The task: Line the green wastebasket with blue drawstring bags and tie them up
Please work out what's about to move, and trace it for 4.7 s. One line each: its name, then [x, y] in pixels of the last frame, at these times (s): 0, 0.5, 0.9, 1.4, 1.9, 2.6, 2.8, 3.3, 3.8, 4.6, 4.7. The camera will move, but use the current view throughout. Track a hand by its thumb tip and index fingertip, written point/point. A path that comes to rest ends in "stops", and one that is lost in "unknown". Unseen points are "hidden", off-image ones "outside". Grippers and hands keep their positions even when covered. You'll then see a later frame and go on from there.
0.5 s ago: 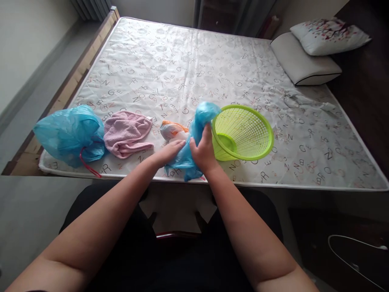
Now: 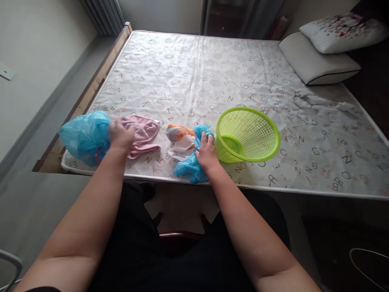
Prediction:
blue drawstring bag: [196, 156] [197, 151] [202, 151] [199, 144] stops
blue drawstring bag: [86, 138] [88, 136] [83, 135] [150, 142] [159, 139] [157, 139] [156, 140] [152, 145] [151, 145] stops
left hand: [138, 127]/[130, 123] [101, 139]/[98, 135] [107, 124]/[101, 110] [169, 128]/[174, 123] [167, 134]/[168, 131] [183, 141]/[178, 144] [185, 142]/[177, 146] [180, 142]/[171, 147] [176, 136]/[172, 140] [184, 141]/[181, 141] [186, 145]/[183, 143]
right hand: [197, 150]/[204, 133] [195, 142]/[201, 124] [195, 144]/[200, 124] [181, 145]/[181, 140] [190, 140]/[188, 134] [188, 141]/[184, 138] [183, 145]/[180, 142] [192, 139]/[192, 140] [185, 141]/[185, 140] [186, 139]/[188, 144] [186, 139]/[188, 145]

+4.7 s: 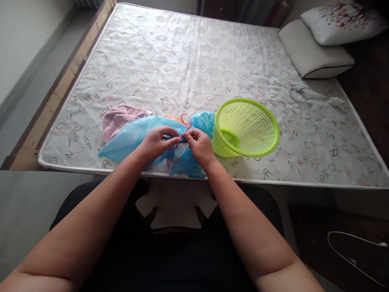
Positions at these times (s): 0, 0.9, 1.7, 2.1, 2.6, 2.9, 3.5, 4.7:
blue drawstring bag: [139, 140] [142, 139] [143, 141] [143, 143] [144, 144] [143, 144] [149, 144] [151, 119]
left hand: [183, 139]/[180, 137] [176, 137]/[175, 133] [176, 128]/[177, 123] [168, 125]/[169, 116] [167, 128]/[168, 125] [173, 135]/[164, 141] [125, 104]/[131, 111] [129, 104]/[136, 106]
right hand: [182, 133]/[185, 139] [184, 132]/[186, 136] [191, 140]/[187, 135] [192, 140]/[191, 139] [197, 139]/[193, 134] [202, 136]/[197, 132] [201, 137]/[198, 136] [196, 131]/[196, 119]

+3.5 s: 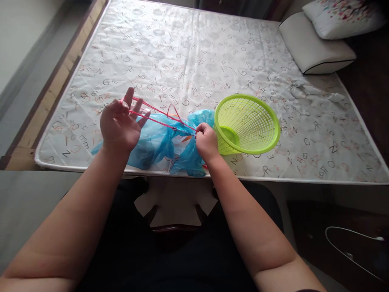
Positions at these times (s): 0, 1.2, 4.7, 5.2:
blue drawstring bag: [193, 146] [193, 146] [193, 146] [191, 162]
blue drawstring bag: [146, 142] [148, 116] hidden [117, 141]
orange and white plastic bundle: [181, 141] hidden [175, 131] [177, 136]
white plastic bag with dark contents: hidden [157, 133] [141, 101] [141, 101]
right hand: [200, 135]/[197, 134] [195, 128]/[194, 116] [180, 147]/[177, 140] [188, 152]/[195, 134]

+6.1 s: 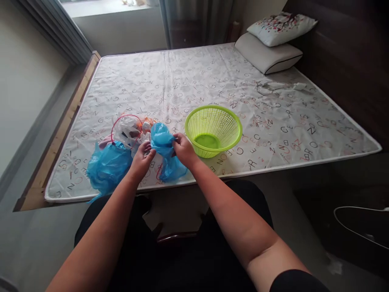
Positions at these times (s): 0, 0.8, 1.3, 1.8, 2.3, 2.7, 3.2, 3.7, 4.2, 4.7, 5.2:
blue drawstring bag: [167, 152] [169, 146] [171, 145] [172, 145] [172, 142] [166, 138] [166, 137] [161, 139] stops
left hand: [155, 149]/[152, 142] [163, 165]/[163, 160] [162, 168]/[166, 159] [165, 168]/[166, 160] [164, 168]/[166, 159] [168, 170]/[166, 161] [157, 146]/[159, 147] [151, 134]/[158, 136] [151, 133]/[161, 133] [147, 132]/[155, 131] [152, 136]/[143, 126]
right hand: [171, 140]/[169, 137] [175, 153]/[174, 150] [170, 174]/[171, 174] [170, 176]/[174, 174] [172, 169]/[170, 160] [168, 155]/[162, 144] [175, 147]/[170, 137] [160, 151]/[168, 152] [163, 151]/[168, 154] [171, 150]/[170, 150] [172, 145]/[169, 143]

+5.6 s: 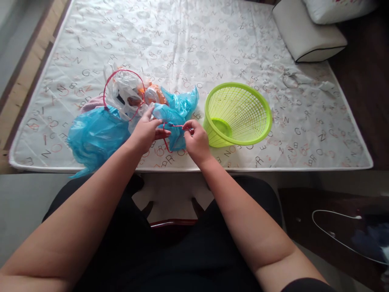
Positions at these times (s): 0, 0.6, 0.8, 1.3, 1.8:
blue drawstring bag: [176, 116] [180, 114] [180, 114] [178, 121] [170, 131]
left hand: [165, 123]/[159, 106] [176, 132]/[173, 123] [174, 130]/[173, 124] [169, 122]/[170, 120] [152, 124]/[157, 117]
right hand: [186, 129]/[182, 129] [169, 137]/[170, 136] [170, 133]/[171, 135] [181, 128]/[183, 128] [183, 128]/[189, 114]

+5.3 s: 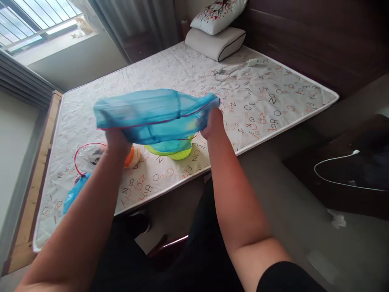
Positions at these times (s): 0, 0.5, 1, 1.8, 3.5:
blue drawstring bag: [159, 118] [158, 121] [165, 140] [138, 166] [150, 172]
green wastebasket: [173, 149] [173, 149] [173, 149] [133, 165] [145, 172]
right hand: [208, 96]/[198, 103] [199, 99]/[195, 103] [191, 128]/[195, 123] [159, 152]/[157, 147] [148, 144]/[144, 143]

